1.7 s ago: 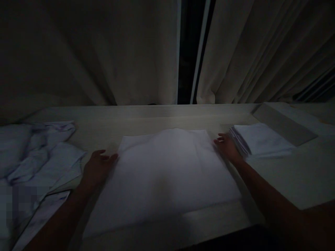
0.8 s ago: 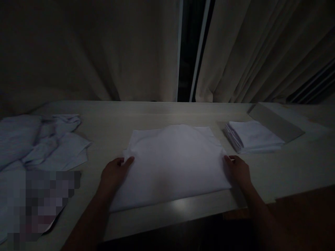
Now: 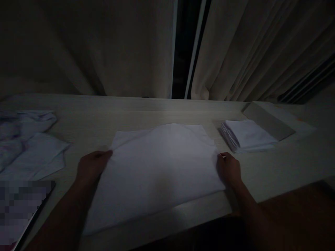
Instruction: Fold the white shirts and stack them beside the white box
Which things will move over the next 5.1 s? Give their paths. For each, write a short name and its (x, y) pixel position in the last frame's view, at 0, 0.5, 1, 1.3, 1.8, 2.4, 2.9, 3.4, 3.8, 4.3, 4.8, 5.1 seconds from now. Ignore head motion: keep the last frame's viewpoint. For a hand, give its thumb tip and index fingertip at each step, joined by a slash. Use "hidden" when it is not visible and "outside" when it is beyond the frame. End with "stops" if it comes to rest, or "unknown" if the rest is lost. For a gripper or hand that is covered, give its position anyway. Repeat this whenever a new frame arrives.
left hand: (113, 150)/(109, 157) (130, 159)/(120, 151) (169, 194)/(165, 175) (169, 192)/(165, 172) (171, 192)/(164, 171) unknown
right hand: (220, 155)/(220, 156) (174, 182)/(173, 166) (171, 192)/(167, 174) (170, 189)/(167, 171) (176, 180)/(176, 164) (201, 171)/(203, 157) (205, 167)/(209, 153) (173, 177)/(172, 163) (172, 178)/(172, 163) (171, 182)/(171, 166) (111, 185)/(114, 169) (105, 162)/(113, 147)

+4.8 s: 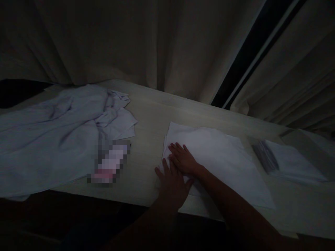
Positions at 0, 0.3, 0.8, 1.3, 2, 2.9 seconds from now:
left hand: (192, 178)/(179, 160) (192, 178)/(179, 161) (192, 179)/(179, 161) (192, 179)/(179, 161) (192, 179)/(179, 161) (228, 214)/(234, 192)
right hand: (170, 157)/(169, 147) (164, 140)/(167, 131) (162, 129)/(167, 122) (169, 143)/(171, 133) (204, 131)/(207, 127) (214, 207)/(217, 185)

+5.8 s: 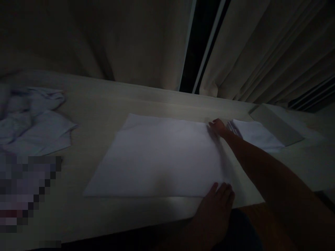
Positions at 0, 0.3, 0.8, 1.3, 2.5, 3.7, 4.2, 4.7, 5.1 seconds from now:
left hand: (233, 212)/(237, 194) (208, 211)/(207, 190) (128, 196)/(123, 179) (132, 195)/(121, 179) (147, 193)/(136, 171) (181, 168)/(183, 154) (140, 153)/(135, 139) (149, 148)/(147, 136) (159, 136)/(158, 127)

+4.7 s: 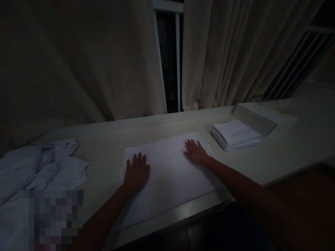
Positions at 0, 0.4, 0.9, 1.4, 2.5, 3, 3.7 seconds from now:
white shirt: (167, 172) (167, 172) (167, 172) (167, 172) (173, 183) (175, 182) (177, 187)
left hand: (149, 166)/(146, 157) (156, 154)/(154, 147) (134, 176)/(131, 164) (131, 242)/(130, 214) outside/(123, 224) (120, 244)/(126, 219) outside/(117, 240)
right hand: (184, 153)/(186, 143) (173, 147)/(174, 141) (199, 159)/(196, 148) (228, 202)/(223, 181) (241, 199)/(230, 188) (245, 205)/(227, 185) (245, 202)/(230, 191)

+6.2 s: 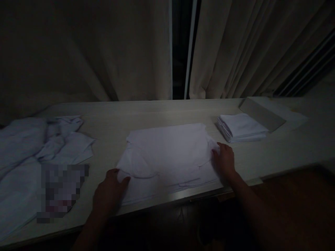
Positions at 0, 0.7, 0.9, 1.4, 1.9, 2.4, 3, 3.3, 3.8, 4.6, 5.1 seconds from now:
left hand: (128, 175)/(117, 169) (174, 181)/(171, 179) (170, 181)/(168, 179) (169, 174)/(167, 173) (169, 177)/(166, 173) (170, 181)/(168, 178) stops
right hand: (214, 150)/(216, 144) (189, 171)/(189, 172) (189, 176)/(190, 175) (186, 175)/(186, 174) (190, 177)/(188, 172) (192, 175)/(188, 171) (183, 178)/(174, 175) (187, 174)/(181, 171) (195, 174)/(187, 172) (194, 178)/(194, 174) (201, 176)/(196, 168)

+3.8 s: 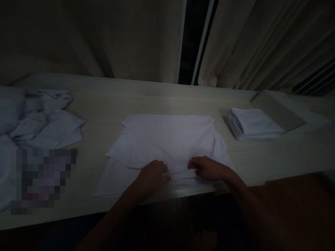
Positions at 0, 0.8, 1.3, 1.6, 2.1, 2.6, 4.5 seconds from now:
left hand: (169, 177)/(167, 175) (168, 177)/(166, 175) (168, 178)/(167, 175) (162, 178)/(165, 171) (162, 178)/(161, 178) (129, 160)/(127, 158) (126, 156)/(125, 163)
right hand: (199, 172)/(189, 169) (197, 176)/(197, 172) (205, 175)/(200, 165) (203, 174)/(204, 169) (199, 166)/(197, 160) (189, 152)/(187, 147) (192, 148)/(192, 146)

